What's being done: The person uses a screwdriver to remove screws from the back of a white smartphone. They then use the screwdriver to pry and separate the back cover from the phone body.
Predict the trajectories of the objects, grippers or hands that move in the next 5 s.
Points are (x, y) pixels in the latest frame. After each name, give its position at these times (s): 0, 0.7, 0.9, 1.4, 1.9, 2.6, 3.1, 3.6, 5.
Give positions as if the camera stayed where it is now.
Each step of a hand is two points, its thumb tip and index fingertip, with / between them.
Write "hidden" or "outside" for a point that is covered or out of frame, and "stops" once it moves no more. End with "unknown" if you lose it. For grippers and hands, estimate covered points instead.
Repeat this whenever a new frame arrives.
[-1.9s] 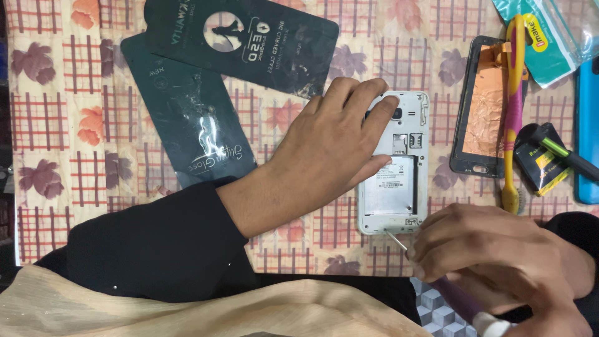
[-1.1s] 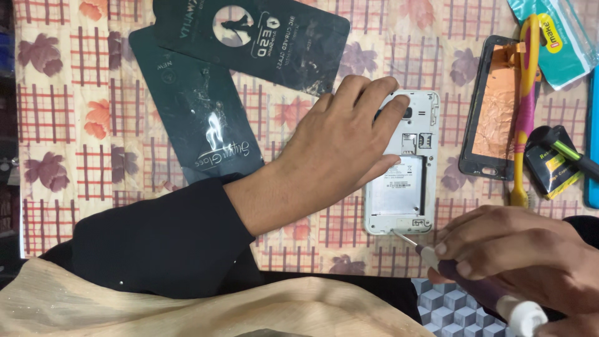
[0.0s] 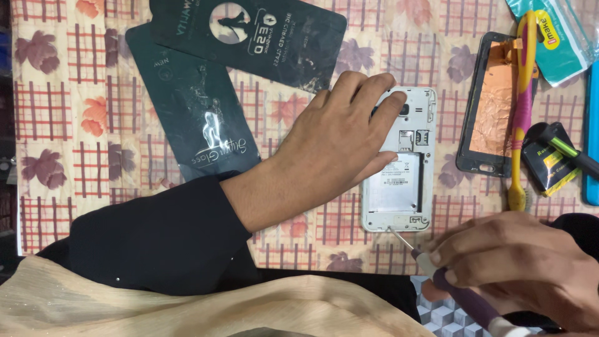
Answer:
purple and white screwdriver: (457, 287) (457, 281) (462, 276) (454, 282) (453, 283) (458, 282) (459, 265) (461, 276) (466, 276)
right hand: (456, 319)/(438, 270) (490, 310)/(502, 295) (500, 319)/(504, 305) (498, 319)/(456, 273) (440, 324)/(447, 284) (467, 309)/(445, 272) (498, 310)/(445, 274) (493, 326)/(433, 263) (465, 279)/(454, 253)

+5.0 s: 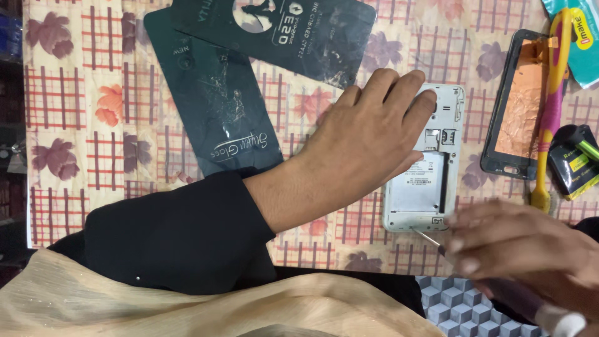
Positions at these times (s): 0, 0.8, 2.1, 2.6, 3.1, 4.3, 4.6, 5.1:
white smartphone: (423, 158) (424, 159) (422, 160) (423, 159) (424, 160) (425, 160) (425, 160) (427, 170)
purple and white screwdriver: (491, 281) (491, 284) (489, 281) (500, 271) (501, 267) (500, 272) (505, 271) (500, 276)
left hand: (413, 161)/(420, 93) (414, 162)/(422, 92) (414, 163)/(421, 94) (414, 162)/(420, 93) (413, 162)/(422, 93) (416, 163)/(422, 95) (415, 161)/(423, 94) (419, 174)/(420, 104)
right hand: (490, 283)/(478, 257) (510, 303)/(482, 260) (557, 303)/(488, 262) (498, 302)/(501, 257) (507, 290)/(474, 259) (581, 295)/(476, 266) (559, 296)/(475, 265) (488, 282)/(473, 258)

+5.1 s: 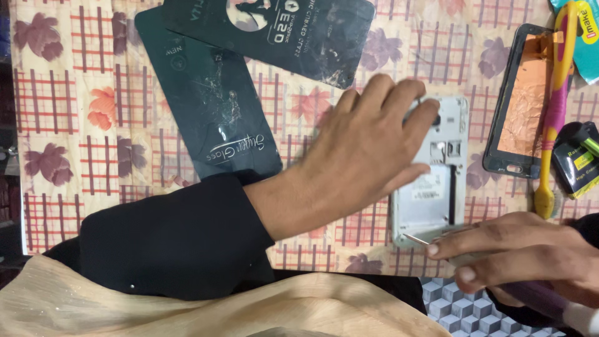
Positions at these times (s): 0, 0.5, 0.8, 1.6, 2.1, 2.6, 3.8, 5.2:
purple and white screwdriver: (505, 284) (491, 295) (473, 305) (473, 299) (476, 303) (476, 306) (474, 313) (475, 315)
left hand: (421, 175)/(421, 103) (425, 183)/(424, 112) stops
right hand: (492, 290)/(476, 264) (515, 300)/(461, 285) (493, 316)/(460, 292) (474, 307)/(485, 291) (490, 317)/(460, 288) (499, 334)/(470, 304) (463, 325)/(460, 297) (471, 324)/(433, 293)

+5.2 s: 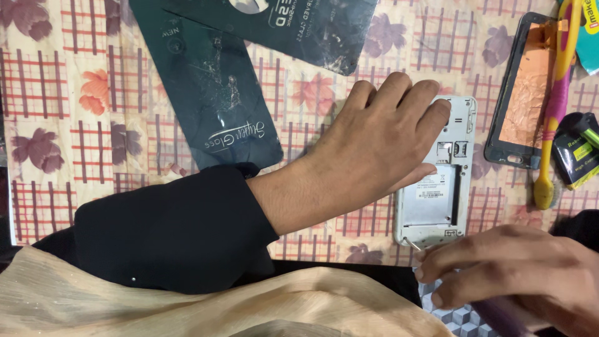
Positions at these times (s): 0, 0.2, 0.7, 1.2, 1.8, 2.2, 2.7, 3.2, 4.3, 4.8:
white smartphone: (435, 171) (435, 171) (433, 170) (432, 170) (427, 176) (428, 193) (428, 193) (427, 194) (420, 181) (421, 184)
purple and white screwdriver: (477, 301) (475, 294) (466, 296) (475, 294) (555, 216) (591, 159) (539, 180) (533, 191) (544, 223) (575, 155)
left hand: (427, 174)/(431, 103) (428, 175)/(432, 101) (427, 175)/(431, 103) (425, 176)/(428, 104) (418, 177)/(429, 106) (413, 196)/(427, 124) (414, 202)/(424, 130) (412, 199)/(422, 128) (409, 183)/(412, 121) (409, 187)/(414, 121)
right hand: (474, 310)/(434, 281) (528, 331)/(468, 280) (477, 312)/(472, 305) (493, 319)/(466, 285) (538, 216)/(546, 192) (536, 160)/(581, 127) (502, 189)/(552, 152) (511, 210)/(552, 167) (498, 220)/(507, 203) (534, 149)/(561, 123)

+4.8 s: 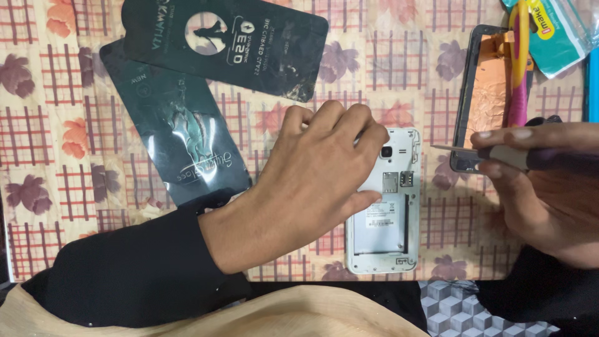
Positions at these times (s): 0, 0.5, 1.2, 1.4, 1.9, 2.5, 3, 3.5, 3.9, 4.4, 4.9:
white smartphone: (383, 200) (386, 215) stops
purple and white screwdriver: (533, 160) (514, 165) (515, 161) (514, 161) (513, 157) (508, 173) (507, 175) (506, 171) (508, 178) (504, 171) (509, 180)
left hand: (372, 203)/(370, 139) (380, 221)/(379, 151) (382, 221)/(379, 149) (380, 221)/(377, 150) (383, 220)/(379, 142) (383, 221)/(379, 144) stops
right hand: (495, 156)/(516, 130) (469, 176)/(480, 144) (466, 159)/(535, 107) (469, 162)/(485, 122) (469, 174)/(488, 142) (453, 172)/(475, 138) (459, 175)/(480, 140) (450, 165)/(477, 136) (463, 183)/(464, 148) (458, 164)/(482, 133) (468, 184)/(480, 158)

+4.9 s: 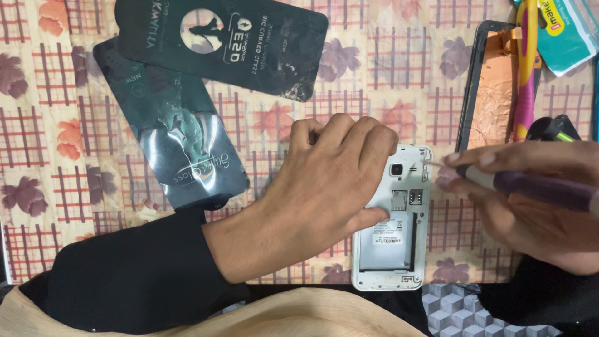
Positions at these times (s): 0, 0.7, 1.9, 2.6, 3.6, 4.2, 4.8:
white smartphone: (392, 217) (392, 217) (386, 215) (393, 198) (372, 90) (372, 62) (396, 67)
purple and white screwdriver: (519, 183) (485, 220) (520, 207) (531, 108) (505, 95) (506, 98) (527, 95)
left hand: (385, 225)/(382, 148) (386, 223)/(383, 146) (379, 219)/(374, 142) (393, 195)/(397, 145) (360, 93)/(336, 44) (349, 101)/(339, 107) (350, 83)/(352, 78)
right hand: (475, 187)/(490, 160) (472, 229)/(476, 191) (469, 215)/(475, 203) (505, 131)/(532, 89) (500, 128)/(478, 66) (502, 127)/(486, 69) (524, 115)/(544, 61)

